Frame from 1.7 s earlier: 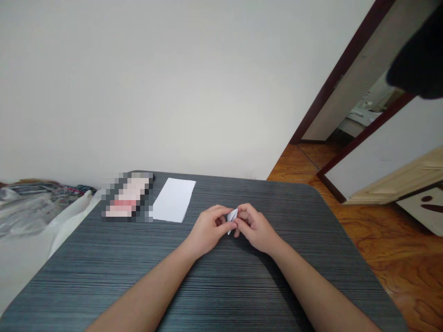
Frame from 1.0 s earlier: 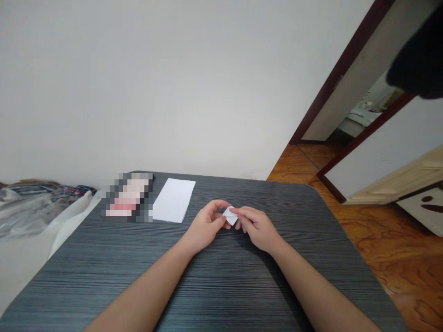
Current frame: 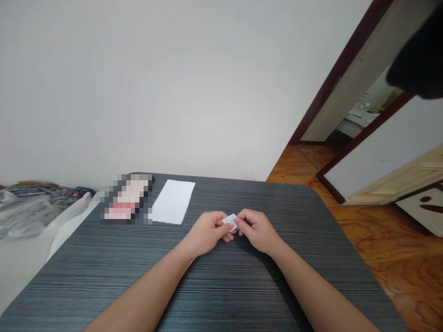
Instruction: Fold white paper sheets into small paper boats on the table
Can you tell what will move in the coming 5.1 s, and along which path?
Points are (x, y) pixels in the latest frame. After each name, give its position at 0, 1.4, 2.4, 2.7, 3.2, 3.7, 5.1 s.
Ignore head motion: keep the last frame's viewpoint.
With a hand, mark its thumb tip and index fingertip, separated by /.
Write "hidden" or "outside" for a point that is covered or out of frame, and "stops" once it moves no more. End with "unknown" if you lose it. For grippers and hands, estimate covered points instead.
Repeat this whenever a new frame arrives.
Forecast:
small white paper boat: (231, 221) (232, 228) (230, 212) (229, 210) (230, 212) (228, 215) (233, 219)
left hand: (235, 225)/(235, 229) (234, 220)/(233, 229) (221, 206)/(221, 208) (218, 205)/(218, 207) (220, 208)/(220, 210) (231, 218)/(230, 216) (234, 222)/(233, 232)
right hand: (237, 220)/(238, 228) (235, 221)/(235, 227) (245, 210)/(243, 211) (245, 210)/(244, 210) (242, 212)/(241, 216) (242, 214)/(239, 219) (236, 221)/(237, 228)

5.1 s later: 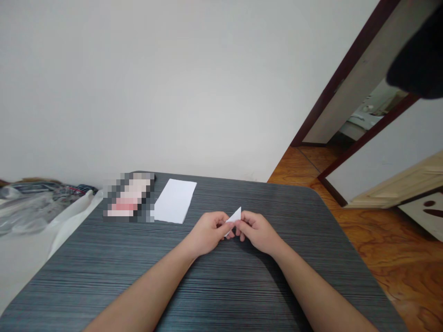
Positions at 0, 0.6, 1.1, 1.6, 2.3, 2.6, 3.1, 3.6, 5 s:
small white paper boat: (233, 219) (235, 217) (236, 217) (234, 217) (234, 220) (233, 222) (233, 221) (228, 227) (228, 223)
left hand: (235, 223)/(234, 232) (234, 224)/(234, 233) (234, 225)/(234, 233) (231, 224)/(232, 233) (227, 221)/(230, 223) (226, 222)/(230, 224) (226, 224)/(232, 224) (227, 225)/(228, 230) (224, 224)/(228, 227)

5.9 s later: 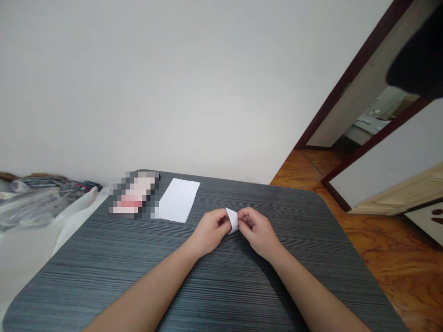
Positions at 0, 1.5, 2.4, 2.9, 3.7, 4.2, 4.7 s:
small white paper boat: (233, 220) (232, 218) (234, 221) (287, 190) (295, 196) (294, 200) (294, 200)
white paper sheet: (179, 200) (179, 200) (179, 200) (179, 200) (179, 200) (165, 198) (174, 199)
left hand: (231, 223)/(235, 226) (232, 221)/(234, 224) (230, 219)/(237, 218) (228, 213)/(233, 211) (215, 205)/(217, 200) (190, 203)/(181, 198) (184, 201)/(184, 205)
right hand: (242, 222)/(238, 219) (241, 221)/(237, 224) (243, 224)/(235, 220) (292, 198)/(290, 200) (292, 199)/(297, 200) (247, 220)/(250, 200) (247, 219)/(250, 201)

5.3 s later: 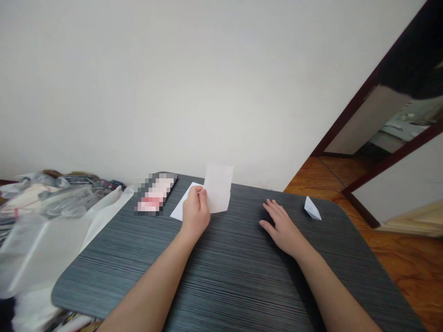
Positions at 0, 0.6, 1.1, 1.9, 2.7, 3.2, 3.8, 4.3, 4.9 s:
white paper sheet: (217, 188) (251, 218) (252, 227) (255, 223) (256, 221) (256, 221) (256, 235) (257, 239) (256, 242)
left hand: (205, 191)/(206, 192) (240, 213)/(240, 213) (236, 212)/(243, 214) (246, 218)/(244, 201) (244, 217)/(247, 222) (245, 218)/(246, 223) (247, 228)/(243, 239) (246, 230)/(240, 241) (246, 233)/(239, 242)
right hand: (263, 221)/(263, 205) (264, 220)/(263, 222) (270, 222)/(259, 220) (263, 222)/(260, 213) (264, 222)/(262, 210) (264, 222)/(262, 210) (257, 227)/(252, 226) (253, 225)/(251, 229) (252, 223)/(249, 227)

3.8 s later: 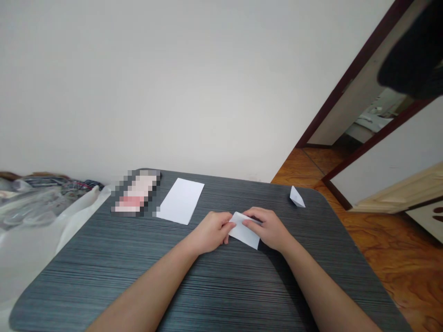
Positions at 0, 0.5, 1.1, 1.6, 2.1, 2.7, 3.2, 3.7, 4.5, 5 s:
white paper sheet: (244, 231) (245, 234) (245, 238) (246, 235) (245, 233) (243, 228) (241, 215) (235, 211) (238, 218) (236, 222)
left hand: (235, 223)/(231, 235) (234, 225)/(229, 237) (234, 228)/(228, 238) (233, 225)/(229, 236) (231, 223)/(230, 234) (230, 219)/(229, 229) (226, 209)/(229, 213) (227, 210)/(228, 220) (230, 212)/(234, 214) (226, 211)/(233, 213)
right hand: (245, 221)/(241, 220) (242, 219)/(239, 224) (240, 218)/(237, 222) (243, 217)/(245, 229) (249, 216)/(251, 227) (254, 216)/(256, 227) (257, 212)/(257, 223) (250, 213)/(249, 226) (249, 213)/(248, 224) (252, 218)/(242, 216)

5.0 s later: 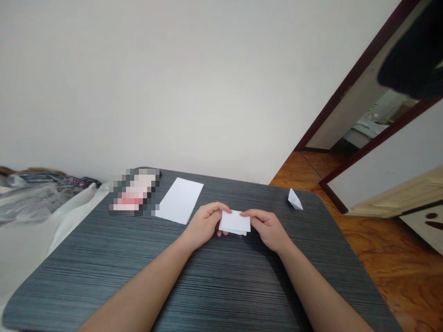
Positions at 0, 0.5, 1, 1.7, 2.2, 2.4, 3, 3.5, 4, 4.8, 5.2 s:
white paper sheet: (235, 222) (235, 221) (234, 219) (235, 217) (235, 217) (235, 217) (235, 217) (231, 226) (232, 229) (232, 234) (233, 229)
left hand: (225, 211)/(232, 214) (224, 207)/(231, 206) (229, 213)/(230, 211) (228, 213)/(229, 210) (230, 213)/(230, 212) (230, 214)/(230, 212) (229, 214)/(230, 212) (233, 217)/(236, 222) (233, 219)/(237, 225) (234, 221)/(238, 227) (231, 217)/(231, 226)
right hand: (250, 219)/(240, 217) (250, 219)/(239, 217) (249, 216)/(241, 205) (248, 215)/(242, 221) (244, 219)/(242, 219) (244, 219)/(242, 219) (243, 220)/(242, 223) (238, 227)/(242, 232) (242, 221)/(241, 229) (240, 224)/(241, 234) (244, 220)/(244, 230)

